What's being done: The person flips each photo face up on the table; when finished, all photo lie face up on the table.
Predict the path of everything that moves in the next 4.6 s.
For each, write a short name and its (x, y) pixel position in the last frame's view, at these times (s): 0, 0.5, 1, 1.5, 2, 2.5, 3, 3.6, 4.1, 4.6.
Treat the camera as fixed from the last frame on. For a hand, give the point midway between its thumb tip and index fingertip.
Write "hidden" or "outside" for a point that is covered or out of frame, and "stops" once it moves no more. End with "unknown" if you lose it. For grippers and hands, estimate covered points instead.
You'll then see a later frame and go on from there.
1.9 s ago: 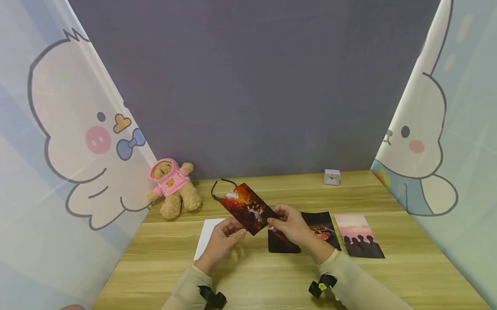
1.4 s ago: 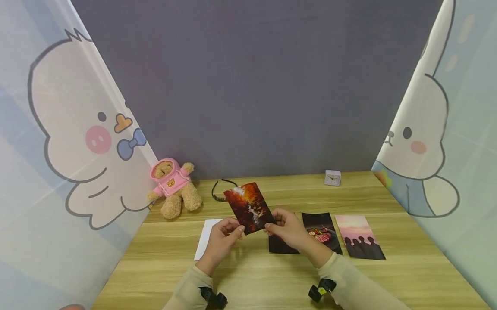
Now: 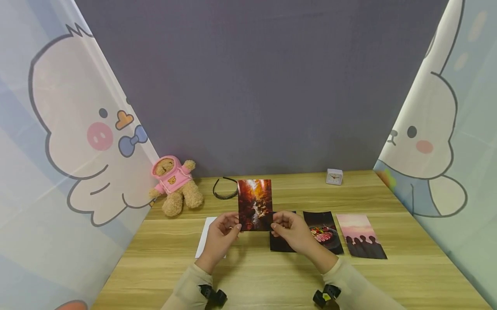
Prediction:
autumn forest stream photo: (256, 205) (256, 206) (255, 210) (254, 217) (253, 222) (252, 225) (252, 227) (252, 229) stops
left hand: (239, 223) (238, 221) (238, 224) (238, 229) (238, 232) (237, 235) (238, 239) stops
right hand: (272, 228) (271, 224) (271, 225) (269, 231) (266, 235) (265, 239) (265, 240) stops

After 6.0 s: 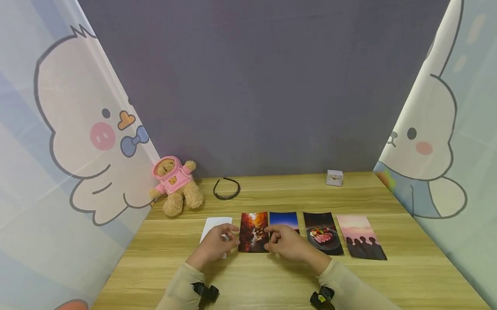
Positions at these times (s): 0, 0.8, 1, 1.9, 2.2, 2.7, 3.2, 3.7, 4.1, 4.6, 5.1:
left hand: (238, 241) (209, 238) (203, 240) (200, 249) (201, 250) (203, 255) stops
right hand: (264, 242) (246, 245) (241, 247) (223, 253) (220, 255) (220, 260) (219, 262) (219, 263) (219, 265) (218, 265) (220, 261)

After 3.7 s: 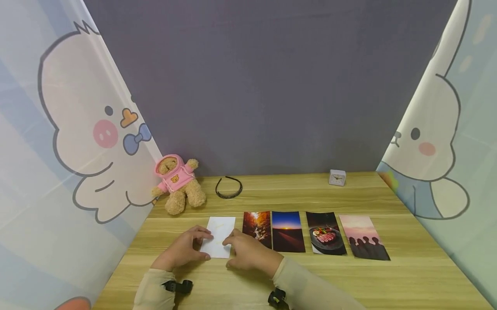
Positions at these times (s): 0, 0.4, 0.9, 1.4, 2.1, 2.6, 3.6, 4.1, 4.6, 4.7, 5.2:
left hand: (209, 253) (209, 254) (209, 254) (209, 255) (209, 255) (207, 249) (205, 245) (206, 244) (200, 243) (198, 244) (202, 244)
right hand: (222, 262) (221, 264) (221, 264) (222, 260) (224, 257) (222, 260) (220, 262) (222, 264) (218, 257) (217, 255) (216, 249)

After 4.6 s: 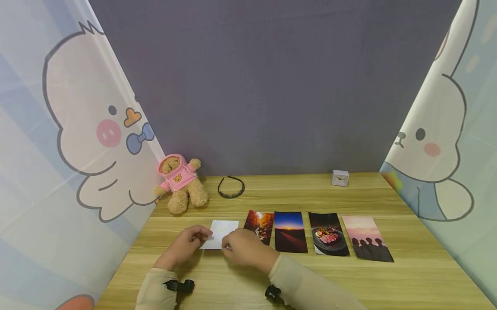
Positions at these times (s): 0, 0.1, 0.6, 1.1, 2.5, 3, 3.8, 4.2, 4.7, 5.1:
ramen bowl photo with white back: (221, 235) (221, 234) (220, 231) (217, 229) (219, 219) (220, 222) (224, 236) (222, 237) (220, 230) (217, 224)
left hand: (202, 242) (200, 243) (204, 244) (204, 239) (204, 232) (203, 230) (205, 232) (202, 228) (201, 228) (198, 226)
right hand: (220, 257) (219, 255) (218, 248) (218, 237) (230, 213) (231, 212) (229, 220) (230, 225) (232, 221) (233, 221)

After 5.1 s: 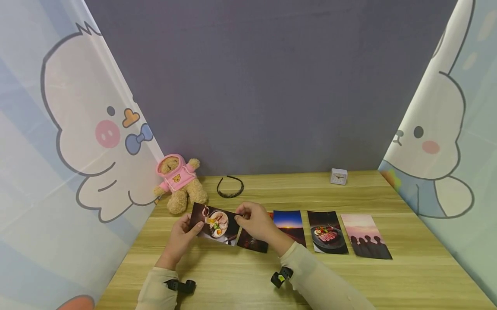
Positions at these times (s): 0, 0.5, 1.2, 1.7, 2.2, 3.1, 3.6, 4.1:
ramen bowl photo with white back: (217, 224) (212, 217) (210, 210) (211, 208) (215, 209) (216, 217) (219, 221) (221, 227)
right hand: (232, 221) (231, 223) (230, 224) (229, 225) (229, 229) (227, 232) (229, 236) (229, 238)

